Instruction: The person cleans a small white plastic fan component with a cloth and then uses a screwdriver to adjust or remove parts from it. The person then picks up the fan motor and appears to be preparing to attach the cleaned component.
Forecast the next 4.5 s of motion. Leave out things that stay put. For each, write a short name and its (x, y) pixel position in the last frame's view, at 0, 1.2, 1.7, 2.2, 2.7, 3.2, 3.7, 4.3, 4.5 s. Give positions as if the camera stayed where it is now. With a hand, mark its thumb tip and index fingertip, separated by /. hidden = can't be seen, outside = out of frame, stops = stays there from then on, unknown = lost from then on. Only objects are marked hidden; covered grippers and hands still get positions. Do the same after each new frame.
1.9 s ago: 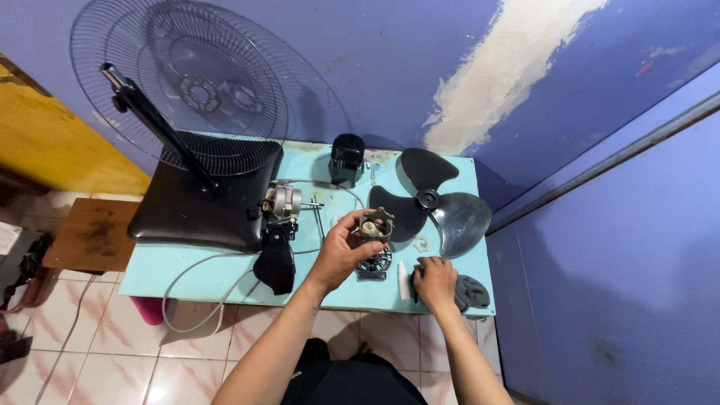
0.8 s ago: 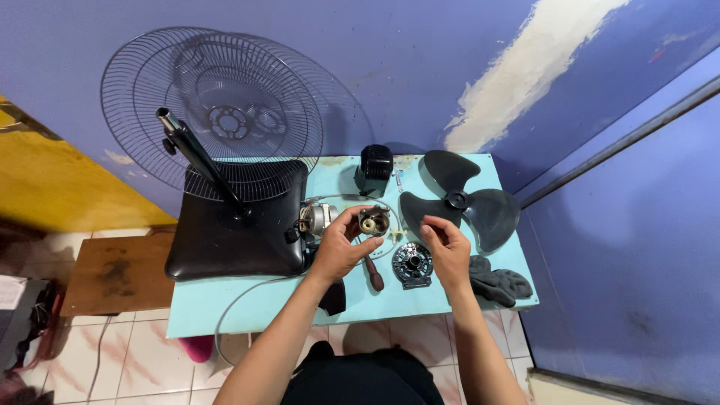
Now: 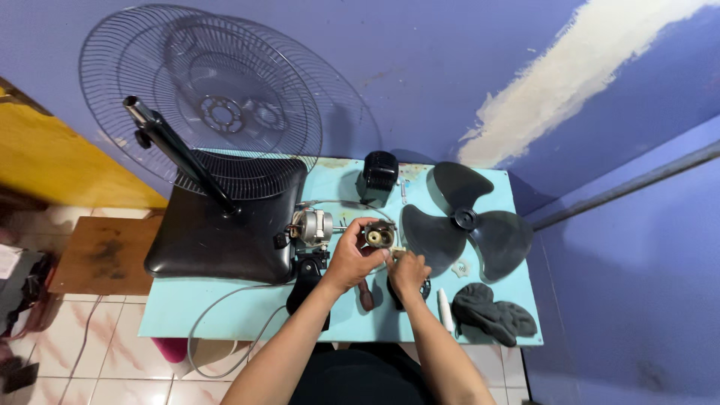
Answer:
dark metal gearbox housing: (378, 235) (356, 251) (364, 252) (378, 255) (373, 257) (369, 257) (378, 257) (382, 262) (384, 263)
white plastic gearbox cover: (397, 254) (410, 246) (418, 259) (404, 280) (393, 278) (376, 277) (375, 272) (381, 276) (383, 279)
left hand: (387, 252)/(380, 224) (369, 266)/(358, 237) (378, 269)/(368, 239) (389, 278)/(380, 239) (387, 275)/(371, 241) (389, 274)/(374, 242) (393, 283)/(383, 241) (378, 278)/(387, 245) (373, 272)/(388, 249)
right hand: (387, 256)/(395, 256) (409, 259)/(412, 255) (432, 261)/(431, 253) (423, 273)/(423, 263) (411, 272)/(411, 264) (392, 269)/(395, 264) (392, 272)/(403, 252) (397, 281)/(406, 250) (398, 282)/(408, 250)

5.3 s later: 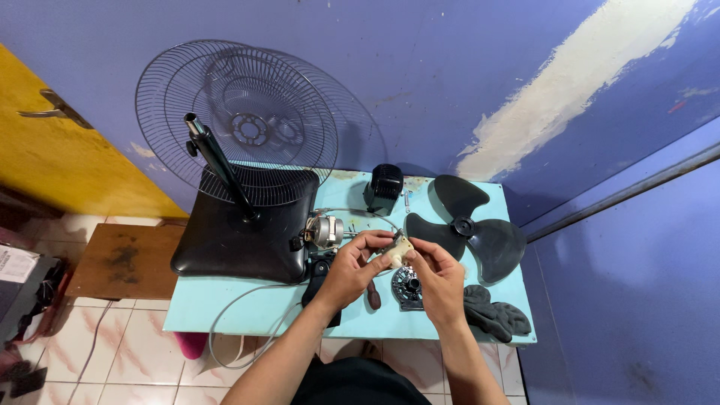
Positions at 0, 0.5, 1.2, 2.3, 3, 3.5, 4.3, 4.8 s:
dark metal gearbox housing: (394, 247) (391, 253) (386, 255) (393, 240) (394, 261) (394, 267) (374, 262) (355, 287)
white plastic gearbox cover: (399, 252) (399, 255) (398, 257) (409, 242) (404, 262) (403, 268) (381, 263) (363, 288)
left hand: (387, 259)/(390, 246) (403, 277)/(403, 233) (399, 279)/(398, 243) (403, 264)/(399, 222) (398, 292)/(402, 238) (398, 292)/(401, 241) (380, 282)/(379, 241) (366, 301)/(364, 270)
right hand: (411, 254)/(409, 242) (420, 249)/(410, 240) (413, 263)/(408, 245) (413, 264)/(421, 241) (412, 280)/(421, 257) (409, 285)/(417, 261) (395, 273)/(392, 260) (373, 293)/(371, 285)

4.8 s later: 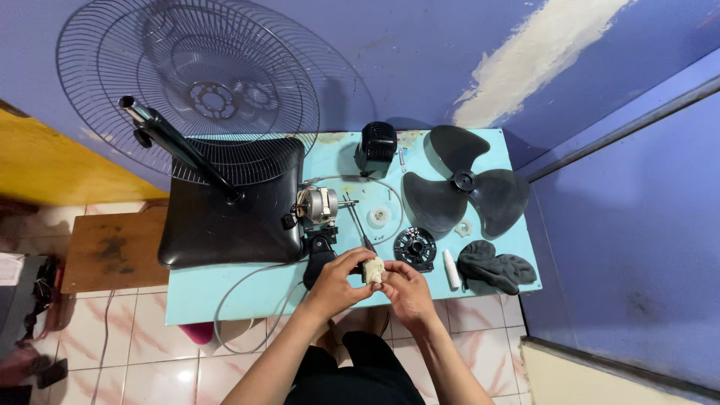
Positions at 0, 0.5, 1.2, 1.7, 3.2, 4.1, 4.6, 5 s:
dark metal gearbox housing: (366, 271) (365, 267) (361, 283) (361, 237) (371, 231) (374, 241) stops
white plastic gearbox cover: (374, 271) (373, 267) (369, 283) (370, 236) (382, 230) (386, 238) stops
left hand: (379, 287)/(374, 254) (376, 285)/(374, 249) (365, 300)/(368, 266) (376, 250)/(366, 221) (387, 248)/(376, 214) (394, 260)/(380, 223) stops
right hand: (384, 273)/(381, 265) (386, 265)/(380, 260) (376, 272)/(373, 268) (399, 229)/(396, 224) (402, 228)/(406, 222) (404, 240)/(401, 234) stops

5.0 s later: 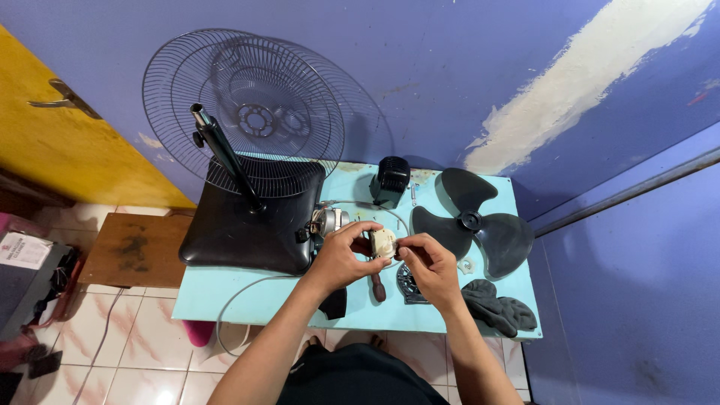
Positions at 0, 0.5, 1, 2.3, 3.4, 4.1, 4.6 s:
dark metal gearbox housing: (372, 243) (374, 242) (395, 254) (345, 246) (353, 243) (357, 243) (360, 244)
white plastic gearbox cover: (384, 243) (385, 242) (406, 255) (356, 245) (365, 241) (369, 243) (372, 244)
long screwdriver with dark red handle: (372, 269) (372, 269) (372, 269) (384, 260) (456, 243) (443, 241) (423, 221)
left hand: (388, 264)/(382, 228) (389, 262)/(384, 228) (407, 273)/(404, 242) (362, 260)/(351, 231) (369, 259)/(363, 225) (369, 261)/(366, 228) (374, 264)/(370, 228)
right hand: (402, 251)/(398, 245) (409, 249)/(407, 239) (456, 265)/(455, 263) (390, 275)/(400, 270) (499, 232)/(500, 214) (473, 227)/(505, 202) (424, 215)/(451, 174)

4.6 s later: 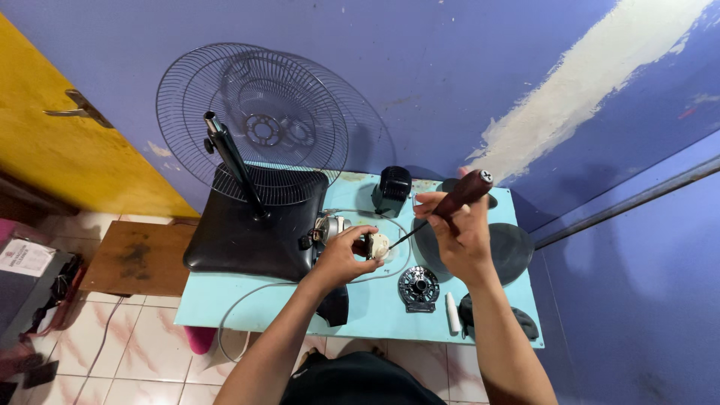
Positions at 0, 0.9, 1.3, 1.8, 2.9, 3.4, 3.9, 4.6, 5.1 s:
dark metal gearbox housing: (368, 245) (370, 243) (372, 243) (373, 243) (373, 240) (377, 243) (377, 237) (387, 225) (383, 209)
white plastic gearbox cover: (379, 245) (382, 244) (384, 243) (384, 243) (385, 240) (388, 243) (388, 236) (399, 226) (394, 209)
long screwdriver with dark red handle: (436, 215) (424, 195) (421, 194) (433, 204) (438, 209) (435, 201) (438, 205) (455, 177) (473, 183)
left hand: (382, 264)/(377, 230) (385, 265)/(380, 229) (386, 263)/(382, 228) (386, 265)/(381, 229) (389, 262)/(383, 228) (391, 263)/(386, 228) (392, 257)/(387, 224) (402, 247)/(399, 213) (396, 228)/(395, 199)
right hand: (432, 215)/(459, 175) (411, 220)/(409, 213) (411, 223)/(407, 217) (411, 223)/(411, 224) (410, 227)/(411, 225) (405, 226)/(412, 229) (408, 227)/(410, 227) (419, 211)/(427, 218) (424, 201)/(416, 193)

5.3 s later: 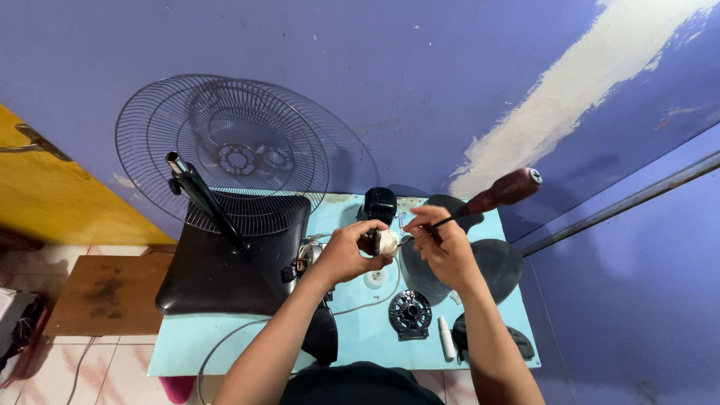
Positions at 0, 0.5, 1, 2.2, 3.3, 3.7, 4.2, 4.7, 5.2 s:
dark metal gearbox housing: (375, 242) (372, 249) (370, 263) (366, 278) (366, 274) (341, 277) (335, 281) (342, 274) (351, 276)
white plastic gearbox cover: (386, 242) (383, 249) (382, 263) (378, 278) (377, 274) (350, 276) (344, 281) (351, 273) (360, 275)
long screwdriver with dark red handle: (465, 211) (455, 221) (442, 229) (435, 255) (449, 254) (400, 275) (380, 306) stops
left hand: (390, 264)/(386, 232) (386, 269)/(384, 237) (385, 285)/(382, 253) (380, 299)/(376, 266) (379, 292)/(372, 261) (357, 291)/(347, 265) (351, 293)/(338, 270) (357, 288)/(343, 258) (364, 295)/(353, 263)
right hand: (415, 230)/(415, 212) (422, 227)/(428, 208) (444, 234)/(436, 214) (439, 256)/(444, 222) (444, 247)/(457, 237) (391, 273)/(399, 269) (365, 298)/(363, 290) (383, 287)/(382, 281) (381, 287)/(383, 284)

